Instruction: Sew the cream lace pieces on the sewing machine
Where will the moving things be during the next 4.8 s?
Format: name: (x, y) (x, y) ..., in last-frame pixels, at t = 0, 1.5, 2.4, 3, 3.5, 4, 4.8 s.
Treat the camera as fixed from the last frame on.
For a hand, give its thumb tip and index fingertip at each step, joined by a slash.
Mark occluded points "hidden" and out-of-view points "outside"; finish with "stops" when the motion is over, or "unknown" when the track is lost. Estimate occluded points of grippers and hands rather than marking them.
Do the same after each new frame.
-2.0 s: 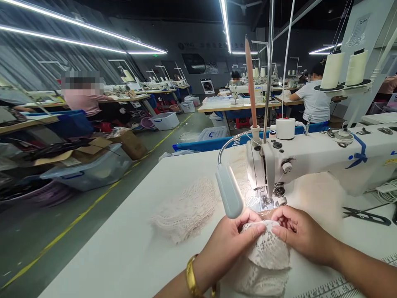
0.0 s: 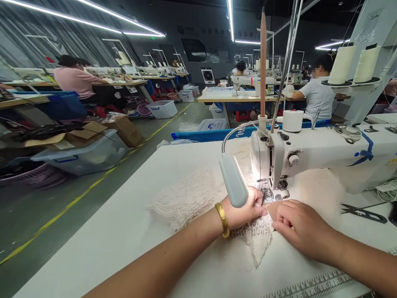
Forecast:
cream lace piece: (256, 235) (258, 236) (257, 230) (257, 226) (256, 221) (260, 212) (257, 210)
left hand: (264, 212)/(254, 211) (259, 220)/(255, 224) (262, 222)/(261, 210) (259, 218)/(255, 212) (259, 216)/(259, 207) unknown
right hand: (277, 222)/(285, 229) (285, 226)/(265, 226) (285, 224)/(264, 223) (287, 226)/(268, 226) (287, 224)/(263, 221) (282, 223)/(264, 222) (277, 223)/(261, 220)

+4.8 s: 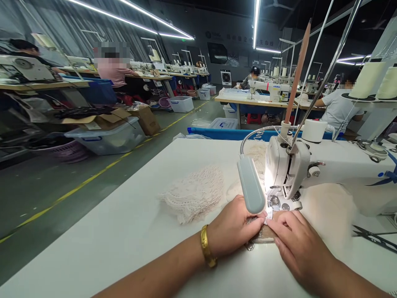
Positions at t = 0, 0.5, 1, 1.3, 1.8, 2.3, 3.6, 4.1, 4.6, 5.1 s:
cream lace piece: (264, 217) (235, 197) (235, 195) (235, 195) (235, 194) (236, 192) (243, 197) (243, 197) (243, 197) hidden
cream lace piece: hidden hidden hidden hidden hidden hidden (197, 203) (191, 203) (220, 218) (273, 258)
left hand: (262, 214)/(262, 227) (266, 222)/(265, 236) (269, 218)/(268, 230) (267, 217)/(269, 228) (269, 214)/(268, 223) (265, 209)/(266, 217) (187, 194)/(192, 187) (180, 189)/(184, 193) (220, 214)/(218, 220) (275, 225)/(270, 232)
right hand: (284, 235)/(267, 228) (283, 235)/(269, 236) (283, 234)/(274, 240) (283, 234)/(274, 238) (280, 229)/(269, 223) (283, 222)/(274, 211) unknown

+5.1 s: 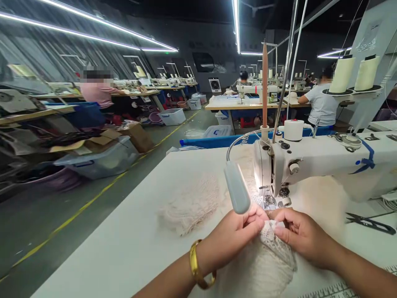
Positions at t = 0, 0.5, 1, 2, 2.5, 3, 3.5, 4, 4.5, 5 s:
cream lace piece: (270, 255) (271, 259) (273, 259) (278, 253) (279, 254) (259, 281) (250, 241) (252, 237) (252, 239) (256, 241)
left hand: (269, 223)/(266, 231) (272, 229)/(266, 234) (275, 222)/(268, 232) (276, 224)/(272, 223) (276, 224)/(273, 226) (264, 242)/(256, 261) (269, 217)/(258, 217) unknown
right hand: (272, 231)/(274, 236) (270, 243)/(271, 226) (274, 234)/(277, 228) (277, 222)/(285, 227) (279, 224)/(287, 218) (273, 260)/(279, 256) (276, 231)/(275, 239) (286, 236)/(268, 241) (283, 235)/(265, 237) (282, 236)/(265, 236)

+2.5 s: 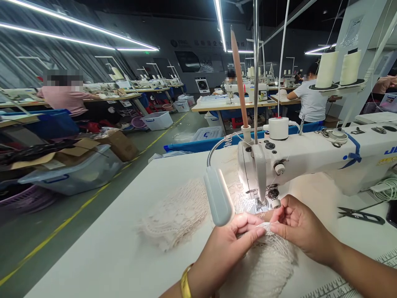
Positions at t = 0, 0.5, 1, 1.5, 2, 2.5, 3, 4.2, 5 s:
cream lace piece: (272, 260) (248, 297) (241, 249) (243, 244) (243, 247) (248, 249) (250, 240) (249, 235) (220, 205)
left hand: (267, 229)/(265, 230) (252, 253)/(245, 274) (262, 221)/(250, 221) unknown
right hand: (270, 228)/(279, 221) (264, 270)/(271, 264) (269, 235)/(268, 243) (279, 239)/(261, 247) (276, 239)/(257, 244) (275, 239)/(257, 242) (277, 235)/(258, 237) (276, 235)/(257, 236) (271, 232)/(256, 225)

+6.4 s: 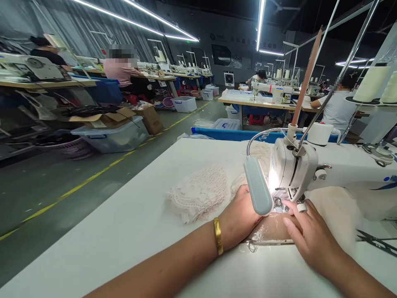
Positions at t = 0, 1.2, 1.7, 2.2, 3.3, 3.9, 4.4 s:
cream lace piece: (239, 185) (242, 196) (242, 196) (242, 196) (242, 196) hidden hidden
cream lace piece: hidden (211, 196) (209, 194) (272, 263) (257, 261) (265, 266) (265, 262)

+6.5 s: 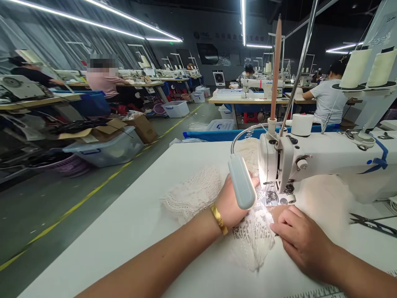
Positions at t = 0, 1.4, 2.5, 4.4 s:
cream lace piece: (254, 237) (259, 237) (260, 227) (264, 214)
left hand: (262, 197)/(256, 201) (264, 217)/(268, 218) (262, 215)/(267, 206) (262, 215)/(264, 227)
right hand: (287, 234)/(271, 236) (287, 232)/(268, 231) (285, 228)/(272, 232) (284, 226)/(273, 234)

